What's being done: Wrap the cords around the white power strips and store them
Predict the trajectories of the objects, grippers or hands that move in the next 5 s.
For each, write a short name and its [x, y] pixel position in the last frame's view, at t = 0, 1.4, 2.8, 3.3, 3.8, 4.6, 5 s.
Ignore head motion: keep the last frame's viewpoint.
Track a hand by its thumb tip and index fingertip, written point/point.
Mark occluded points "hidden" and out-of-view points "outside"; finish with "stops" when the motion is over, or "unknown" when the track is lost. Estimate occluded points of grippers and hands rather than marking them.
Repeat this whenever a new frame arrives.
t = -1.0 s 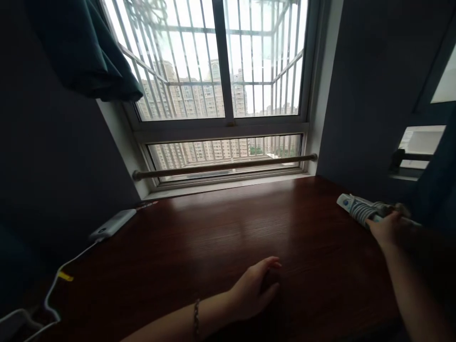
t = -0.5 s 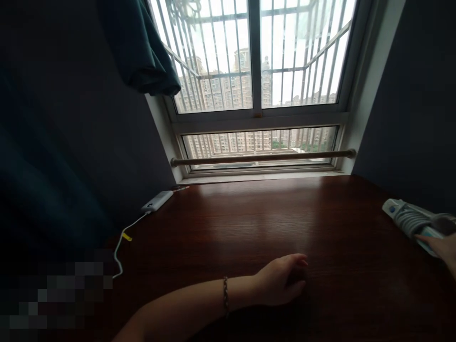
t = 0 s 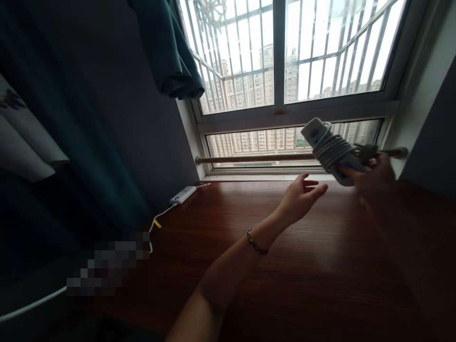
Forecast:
white power strip with blue sockets and grey cord: [332, 154] [275, 166] [304, 169] [307, 174] [306, 177] [301, 189] [300, 191]
left hand: [328, 189]/[313, 176] [270, 174]/[281, 176] [309, 193]/[296, 177] [312, 196]/[296, 180] [306, 196]/[299, 190] stops
right hand: [336, 168]/[361, 154] [304, 186]/[306, 182] [313, 174]/[303, 183] [312, 180]/[310, 186] [309, 183]/[308, 191] stops

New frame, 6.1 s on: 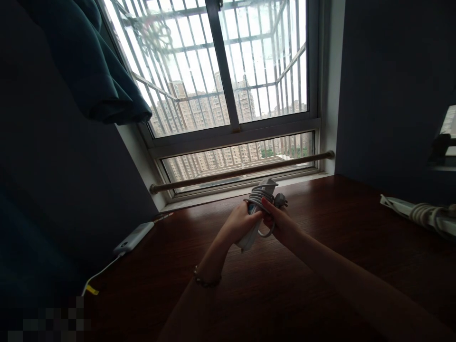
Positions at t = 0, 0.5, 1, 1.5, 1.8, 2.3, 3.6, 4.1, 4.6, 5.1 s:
right hand: [264, 201]/[265, 207] [265, 199]/[266, 203] [264, 200]/[267, 207] [265, 199]/[266, 208] [267, 196]/[268, 205] [270, 193]/[267, 198] [267, 198]/[266, 206] [268, 197]/[266, 206] [271, 193]/[268, 195] [271, 191]/[269, 196]

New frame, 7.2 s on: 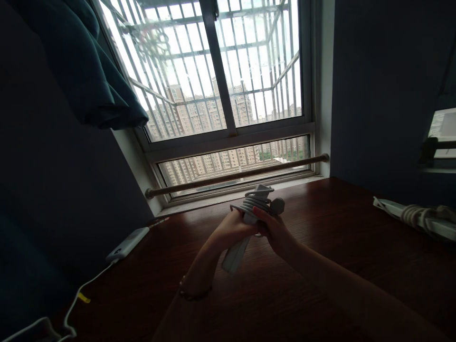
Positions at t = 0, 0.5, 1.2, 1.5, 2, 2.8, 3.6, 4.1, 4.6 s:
left hand: [263, 229]/[266, 219] [258, 229]/[259, 222] [260, 223]/[264, 216] [260, 224]/[261, 222] [261, 225]/[263, 222] [258, 232]/[260, 226] [262, 223]/[263, 220] [261, 225]/[254, 222] [263, 225]/[253, 221]

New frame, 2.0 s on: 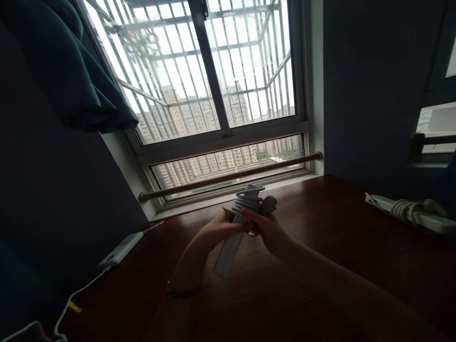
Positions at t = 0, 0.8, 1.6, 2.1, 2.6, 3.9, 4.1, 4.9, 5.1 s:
white power strip with blue sockets and grey cord: [237, 229] [234, 234] [234, 232] [232, 235] [237, 231] [236, 231] [235, 231] [249, 227] [250, 229]
left hand: [253, 226]/[255, 223] [250, 233]/[252, 227] [253, 224]/[254, 221] [252, 226]/[247, 223] [255, 226]/[246, 222] [249, 231]/[253, 216] unknown
right hand: [243, 212]/[243, 214] [246, 213]/[249, 217] [247, 211]/[245, 217] [247, 208]/[248, 212] [251, 207]/[249, 204] [242, 222]/[248, 209] [242, 219]/[249, 202] [251, 205]/[255, 191] [250, 206]/[255, 194]

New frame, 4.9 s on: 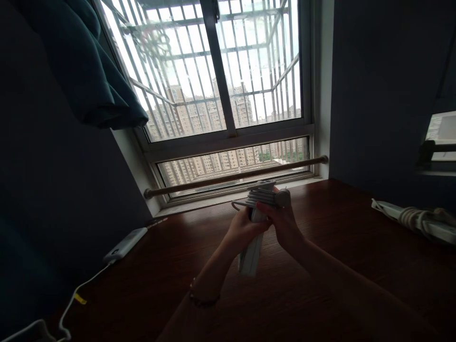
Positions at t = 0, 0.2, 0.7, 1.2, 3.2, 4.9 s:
white power strip with blue sockets and grey cord: [256, 227] [256, 229] [243, 231] [241, 233] [237, 238] [238, 239]
left hand: [269, 222]/[266, 212] [269, 226]/[260, 218] [261, 225]/[261, 223] [258, 228]/[258, 212] unknown
right hand: [258, 205]/[262, 192] [258, 206]/[262, 194] [254, 210]/[255, 217] [256, 210]/[255, 209] [252, 216]/[255, 192] [257, 211]/[262, 185]

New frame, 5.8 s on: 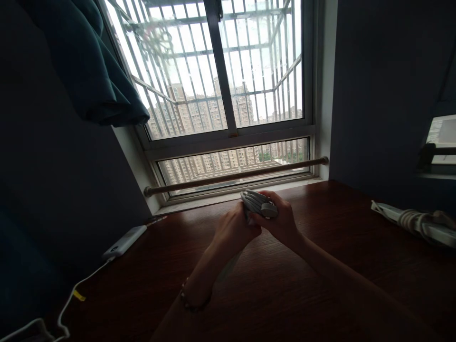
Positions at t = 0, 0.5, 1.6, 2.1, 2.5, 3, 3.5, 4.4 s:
white power strip with blue sockets and grey cord: [241, 237] [241, 238] [237, 241] [249, 249] [253, 252] [252, 284] [252, 271] [247, 270]
left hand: [255, 225]/[251, 211] [262, 225]/[257, 210] [256, 246]/[256, 218] [255, 257]/[263, 219] [236, 224]/[237, 214] [237, 218]/[242, 210] [227, 199]/[226, 207] [234, 195]/[231, 206]
right hand: [252, 215]/[258, 196] [254, 216]/[259, 195] [259, 202]/[268, 201] [258, 205]/[267, 203] [259, 206]/[262, 201] [251, 217]/[248, 211] [268, 197]/[252, 203] [271, 201]/[270, 187]

